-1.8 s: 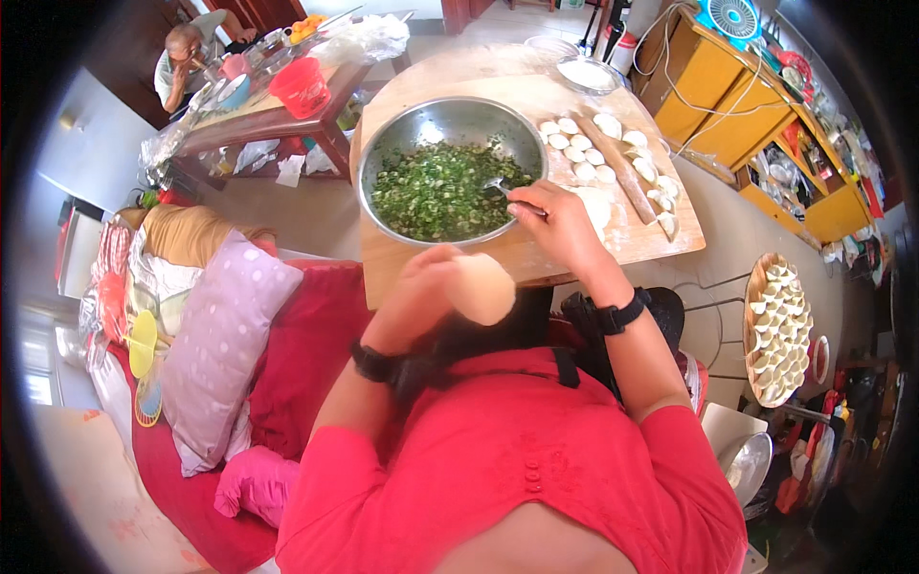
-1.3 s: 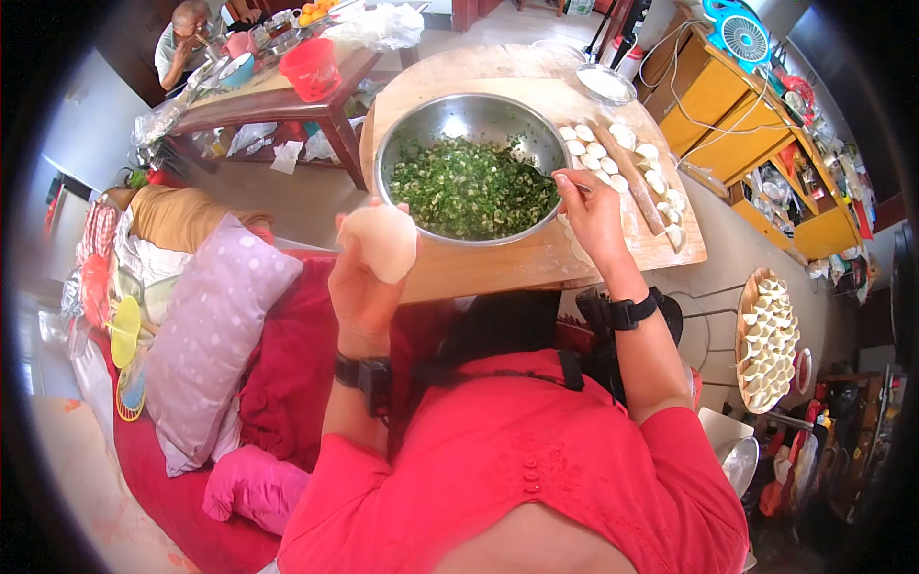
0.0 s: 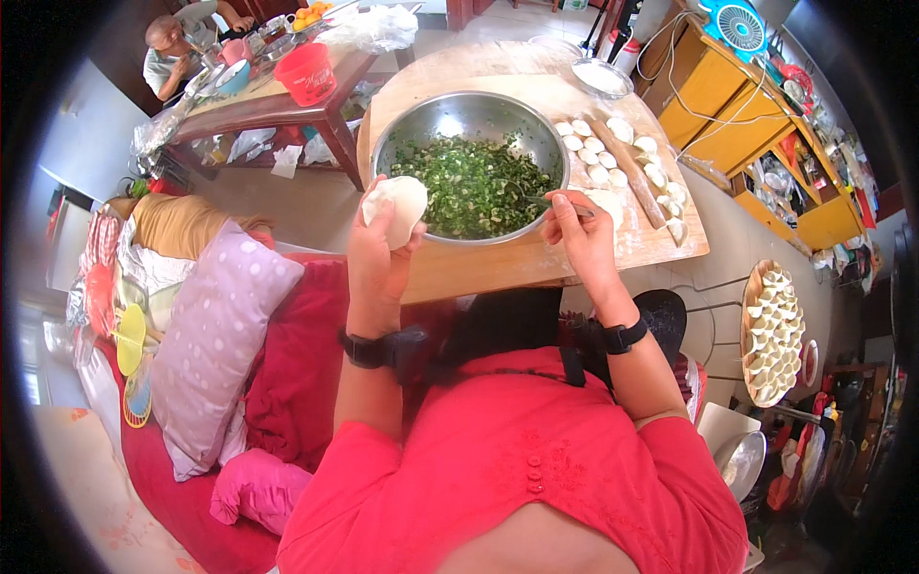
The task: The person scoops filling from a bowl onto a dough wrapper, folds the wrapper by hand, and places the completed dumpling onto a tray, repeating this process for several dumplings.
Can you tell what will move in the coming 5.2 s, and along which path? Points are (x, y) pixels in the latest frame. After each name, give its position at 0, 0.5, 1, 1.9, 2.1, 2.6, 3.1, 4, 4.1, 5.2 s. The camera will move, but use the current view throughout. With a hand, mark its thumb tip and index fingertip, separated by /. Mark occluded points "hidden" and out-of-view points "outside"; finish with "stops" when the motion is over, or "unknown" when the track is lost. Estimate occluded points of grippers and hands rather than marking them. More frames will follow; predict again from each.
metal spoon: (557, 204) (553, 188) (527, 185) (564, 186) (535, 187) (557, 187) (558, 188) hidden hidden hidden
dough wrapper for a dumpling: (396, 208) (399, 194) (492, 160) (478, 165) (487, 170) (491, 170) (451, 176) (519, 216) (519, 216) (542, 220)
left hand: (383, 209)/(395, 183) (382, 181)/(396, 155) (456, 132)/(489, 121) (436, 135)/(477, 130) (438, 138)/(482, 132) (438, 140)/(486, 135) (409, 152)/(442, 150) (496, 174)/(539, 183) (496, 174)/(539, 184) (522, 207)/(546, 179)
right hand: (559, 198)/(548, 198) (583, 184)/(567, 184) (541, 220)/(538, 201) (589, 196)/(573, 185) (560, 213)/(551, 195) (586, 186)/(567, 180) (572, 191)/(568, 184) (539, 215)/(536, 201) (540, 215)/(538, 198) (536, 212)/(528, 191)

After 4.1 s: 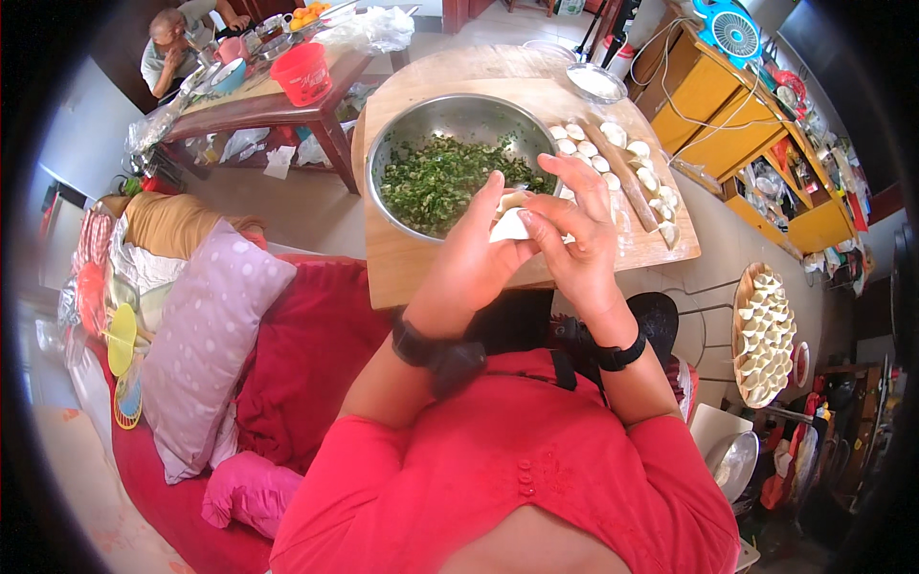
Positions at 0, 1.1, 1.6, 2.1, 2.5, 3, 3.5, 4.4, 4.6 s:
dough wrapper for a dumpling: (511, 218) (535, 222) (546, 225) (558, 228) (553, 230) (552, 243) (567, 239) (562, 238) (573, 237)
left hand: (489, 176)/(532, 187) (515, 209)/(539, 182) (559, 215)/(590, 215) (531, 196)/(579, 194) (554, 228)/(562, 189) (569, 255)/(591, 216) (575, 257)/(592, 225) (580, 252)/(592, 217) (574, 249)/(586, 210)
right hand: (532, 217)/(531, 200) (529, 214)/(521, 193) (565, 242)/(546, 231) (549, 230)/(547, 207) (559, 229)/(555, 212) (560, 246)/(559, 227) (568, 242)/(565, 228) (570, 242)/(568, 212) (584, 227)/(580, 201)

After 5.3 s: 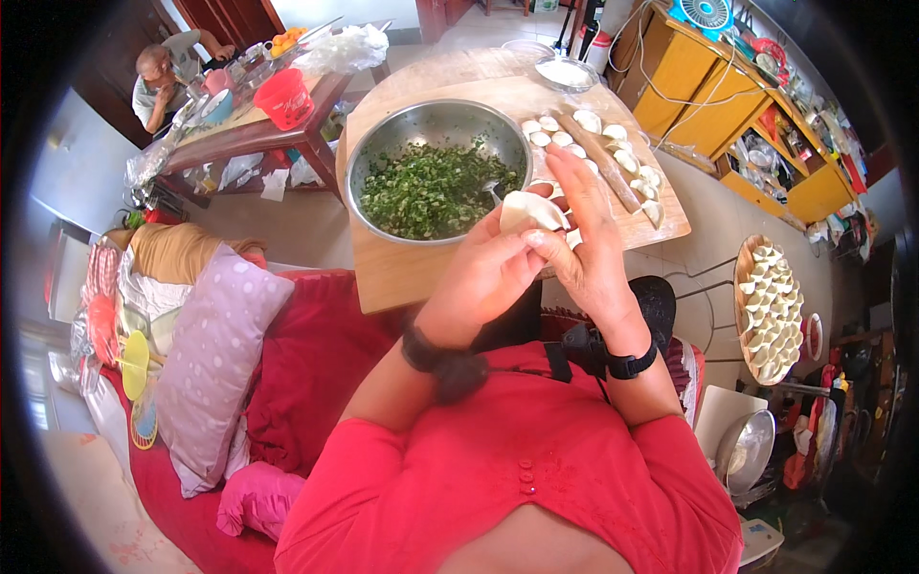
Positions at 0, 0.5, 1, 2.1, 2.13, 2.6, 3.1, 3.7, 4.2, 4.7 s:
dough wrapper for a dumpling: (531, 212) (529, 215) (532, 216) (549, 223) (550, 226) (567, 236) (632, 229) (677, 226) (665, 205) (667, 207)
left hand: (531, 225)/(549, 191) (531, 221)/(549, 195) (535, 228)/(555, 197) (550, 241)/(565, 204) (556, 243)/(567, 206) (571, 251)/(582, 215) (585, 270)/(599, 246) (583, 254)/(596, 235) (549, 226)/(548, 210) (547, 220)/(543, 211)
right hand: (538, 220)/(545, 170) (550, 209)/(547, 189) (548, 223)/(562, 173) (554, 231)/(553, 195) (553, 234)/(551, 197) (557, 232)/(553, 211) (555, 258)/(551, 238) (668, 238)/(678, 219) (661, 206)/(666, 199) (675, 215)/(684, 208)

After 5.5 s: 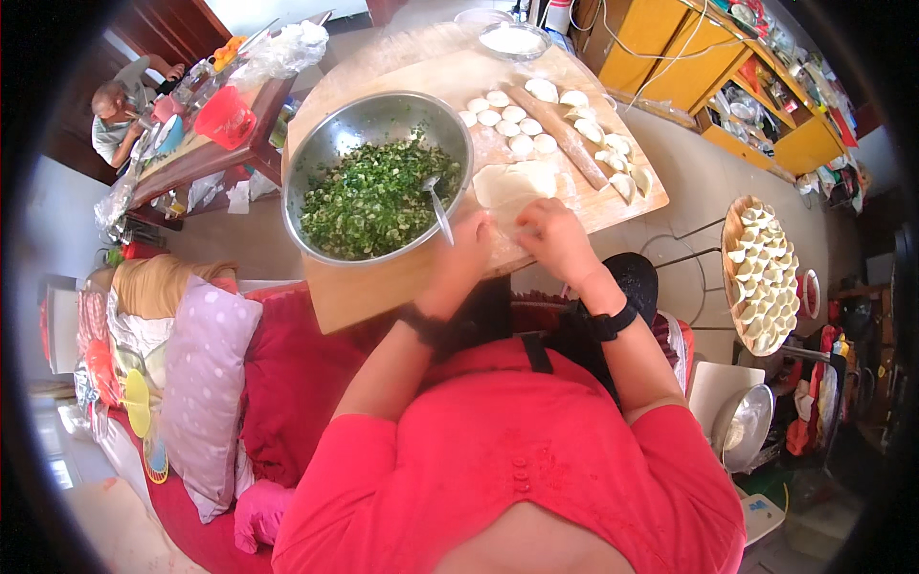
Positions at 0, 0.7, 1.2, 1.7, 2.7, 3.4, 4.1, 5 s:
dough wrapper for a dumpling: (528, 182) (545, 190) (524, 210) (526, 218) (504, 218) (509, 211) (507, 227) (499, 214)
round dough wrapper: hidden hidden hidden hidden (529, 183) (547, 184) (529, 138) (529, 138)
round dough wrapper: hidden hidden hidden hidden hidden (498, 181) hidden (553, 185)
left hand: (486, 227)/(489, 218) (513, 202)/(519, 215) (526, 207)/(537, 197) (516, 196)/(527, 185) (499, 211)/(501, 201) (503, 209)/(500, 195) (530, 237)/(530, 227) (499, 214)/(504, 206)
right hand: (527, 230)/(528, 223) (565, 183)/(558, 183) (550, 207)/(547, 198) (550, 203)/(550, 197) (553, 182)/(553, 169) (565, 166)/(562, 166) (494, 176)/(486, 169) (564, 172)/(560, 170)

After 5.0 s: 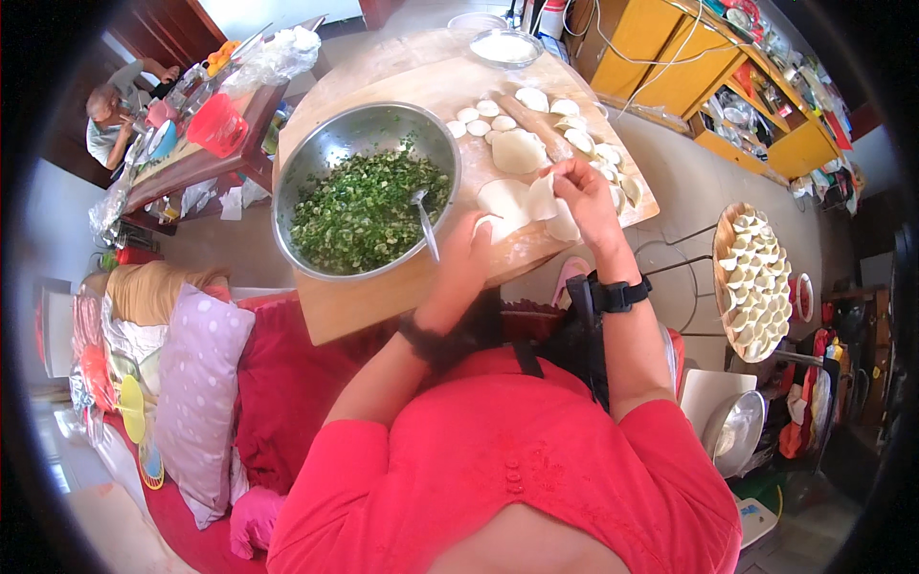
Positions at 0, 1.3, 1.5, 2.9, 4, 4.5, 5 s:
metal spoon: (427, 224) (400, 169) (444, 168) (425, 170) (415, 192) (466, 194) (438, 187)
dough wrapper for a dumpling: (487, 227) (326, 321) (283, 305) (354, 200) (353, 197) (318, 215) (335, 213)
round dough wrapper: (541, 197) (556, 171) stops
left hand: (487, 226)/(492, 218) (308, 310)/(318, 295) (277, 313)/(281, 289) (344, 191)/(357, 169) (316, 176)/(344, 165) (320, 203)/(309, 187) (332, 204)/(327, 190)
right hand: (553, 183)/(549, 181) (419, 171)/(421, 168) (438, 169)/(445, 165) (453, 160)/(440, 157) (439, 176)/(429, 175) (453, 189)/(452, 188) (467, 172)/(455, 173)

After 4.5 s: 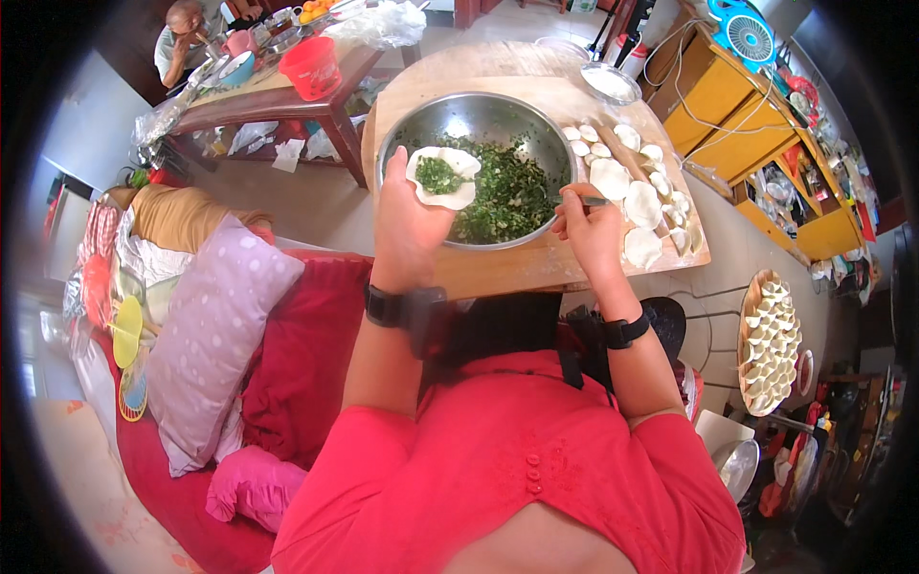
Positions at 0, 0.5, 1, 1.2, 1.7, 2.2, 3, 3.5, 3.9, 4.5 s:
metal spoon: (583, 201) (581, 187) (564, 189) (552, 198) (504, 199) (561, 184) (560, 218) (558, 240) stops
dough wrapper for a dumpling: (442, 177) (452, 181) (486, 185) (484, 184) (475, 182) (462, 178) (552, 213) (538, 188) (518, 161) (527, 171)
left hand: (452, 164)/(437, 148) (455, 171)/(448, 157) (457, 150)/(493, 145) (443, 150)/(480, 150) (430, 147)/(477, 145) (487, 174)/(443, 145) (526, 167)/(570, 181) (523, 162)/(567, 159) (472, 150)/(512, 140) (488, 164)/(516, 149)
right hand: (566, 194)/(562, 193) (598, 182)/(584, 180) (582, 190)/(569, 180) (572, 194)/(559, 187) (540, 235)/(523, 218) (565, 210)/(559, 195) (562, 227)/(559, 214) (558, 189)/(553, 173) (548, 196)/(559, 166) (539, 198)/(551, 173)

